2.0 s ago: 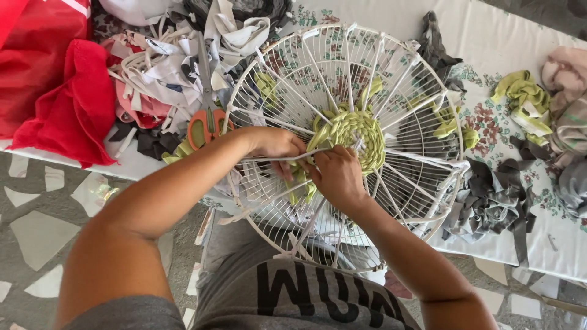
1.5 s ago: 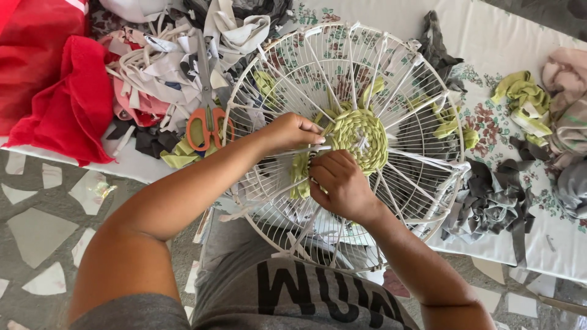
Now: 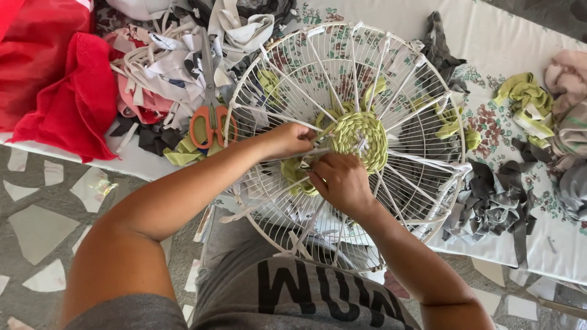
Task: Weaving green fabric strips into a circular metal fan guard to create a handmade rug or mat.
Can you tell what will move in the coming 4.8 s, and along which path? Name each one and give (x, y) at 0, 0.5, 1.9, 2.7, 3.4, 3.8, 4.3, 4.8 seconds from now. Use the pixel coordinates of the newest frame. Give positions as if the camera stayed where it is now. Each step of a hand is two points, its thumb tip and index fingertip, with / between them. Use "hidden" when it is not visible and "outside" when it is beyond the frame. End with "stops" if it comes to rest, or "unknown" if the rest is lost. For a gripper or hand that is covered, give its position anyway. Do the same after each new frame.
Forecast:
long green fabric strip: (299, 173) (303, 169) (310, 172) (310, 170) (309, 171) (308, 175) (320, 173) (351, 167)
left hand: (312, 151)/(312, 151) (312, 142)/(311, 145) (308, 146)/(295, 156) (300, 143)/(300, 133) (300, 157)/(302, 154) (305, 159)/(312, 156) (316, 160)/(319, 157) (314, 154)/(302, 164)
right hand: (310, 172)/(317, 170) (317, 173)/(319, 169) (323, 135)/(320, 133) (319, 139)/(320, 137) (341, 133)/(336, 128) (309, 169)/(325, 163) (336, 164)/(336, 162) (383, 199)/(380, 188)

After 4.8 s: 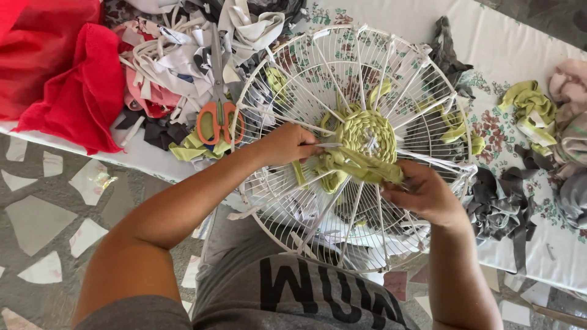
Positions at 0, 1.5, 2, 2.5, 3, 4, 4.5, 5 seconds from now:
long green fabric strip: (356, 167) (436, 147) (419, 144) (394, 156) (437, 142) (410, 159) (453, 146) (351, 169)
left hand: (319, 153)/(307, 162) (332, 154)/(331, 157) (336, 155)/(335, 151) (336, 152)/(331, 155) (337, 153)/(335, 152) (338, 170)/(334, 170) (332, 173)/(327, 168) (330, 180)/(337, 156)
right hand: (387, 199)/(384, 189) (495, 143)/(497, 116) (380, 164)/(375, 151) (396, 177)/(398, 152) (479, 132)/(481, 118) (361, 202)/(355, 199) (475, 122)/(464, 115) (371, 161)/(355, 150)

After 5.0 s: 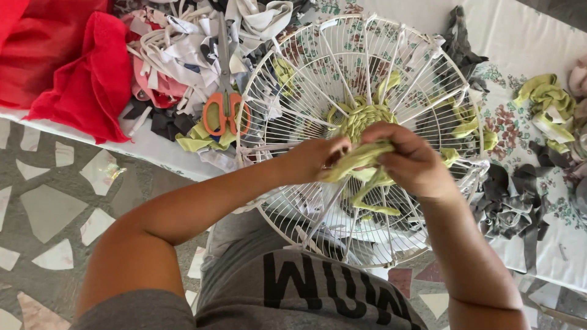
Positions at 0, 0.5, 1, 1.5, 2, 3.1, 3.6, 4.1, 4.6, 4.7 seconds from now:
long green fabric strip: (360, 165) (360, 174) (342, 170) (335, 180) (340, 199) (366, 181) (417, 173) (374, 185) (385, 187) (385, 189)
left hand: (338, 175)/(345, 152) (343, 167)/(348, 152) (330, 158)/(339, 134) (318, 180)/(324, 173) (338, 182)/(334, 186) (334, 184)/(350, 172) (340, 178)/(351, 171) (344, 158)/(346, 167) (347, 164)/(351, 168) (349, 163)/(353, 166)
right hand: (381, 157)/(364, 146) (407, 189)/(406, 168) (345, 208)/(339, 204) (361, 183)/(355, 174) (349, 200)/(347, 171) (384, 186)/(371, 170) (432, 168)/(432, 142) (366, 188)/(363, 177) (384, 179)/(376, 173) (386, 176)/(374, 165)

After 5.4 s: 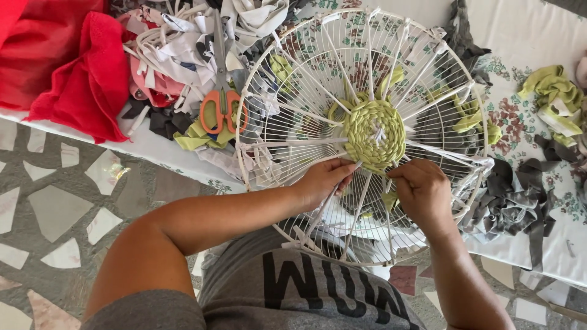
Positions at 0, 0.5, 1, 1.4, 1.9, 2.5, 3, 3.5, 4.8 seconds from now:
long green fabric strip: (390, 188) (389, 182) (403, 199) (370, 206) (368, 193) (357, 205) (402, 195) (427, 169) (436, 182)
left hand: (351, 166)/(355, 168) (350, 175)/(355, 178) (368, 172)/(368, 171) (378, 167)/(368, 171) (376, 167)/(364, 171) (367, 170)/(357, 177) (374, 173)/(363, 174) (371, 173)/(364, 172) (370, 171)/(369, 173)
right hand: (401, 176)/(391, 177) (394, 182)/(393, 179) (397, 191)/(397, 181) (377, 217)/(380, 184) (359, 205)/(378, 179) (358, 207)/(366, 189) (412, 194)/(404, 182) (438, 161)/(434, 160) (453, 181)/(456, 168)

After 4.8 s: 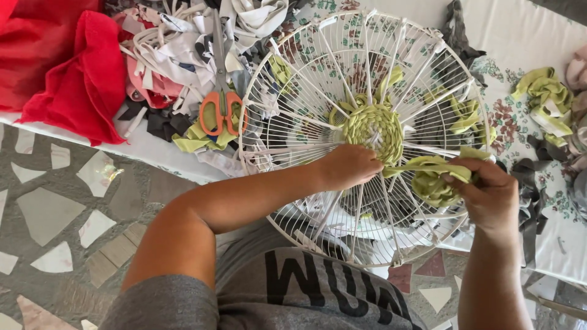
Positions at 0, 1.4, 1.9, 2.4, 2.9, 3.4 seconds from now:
long green fabric strip: (435, 177) (410, 172) (446, 116) (439, 124) (445, 108) (438, 107)
left hand: (369, 168)/(368, 169) (367, 169)/(366, 167) (371, 177)/(379, 161) (424, 139)/(428, 133) (436, 110)/(441, 113) (432, 109)/(436, 107)
right hand: (451, 177)/(453, 163) (422, 178)/(416, 160) (483, 92)/(486, 85) (458, 117)/(455, 102) (414, 151)/(412, 130) (408, 154)/(415, 156)

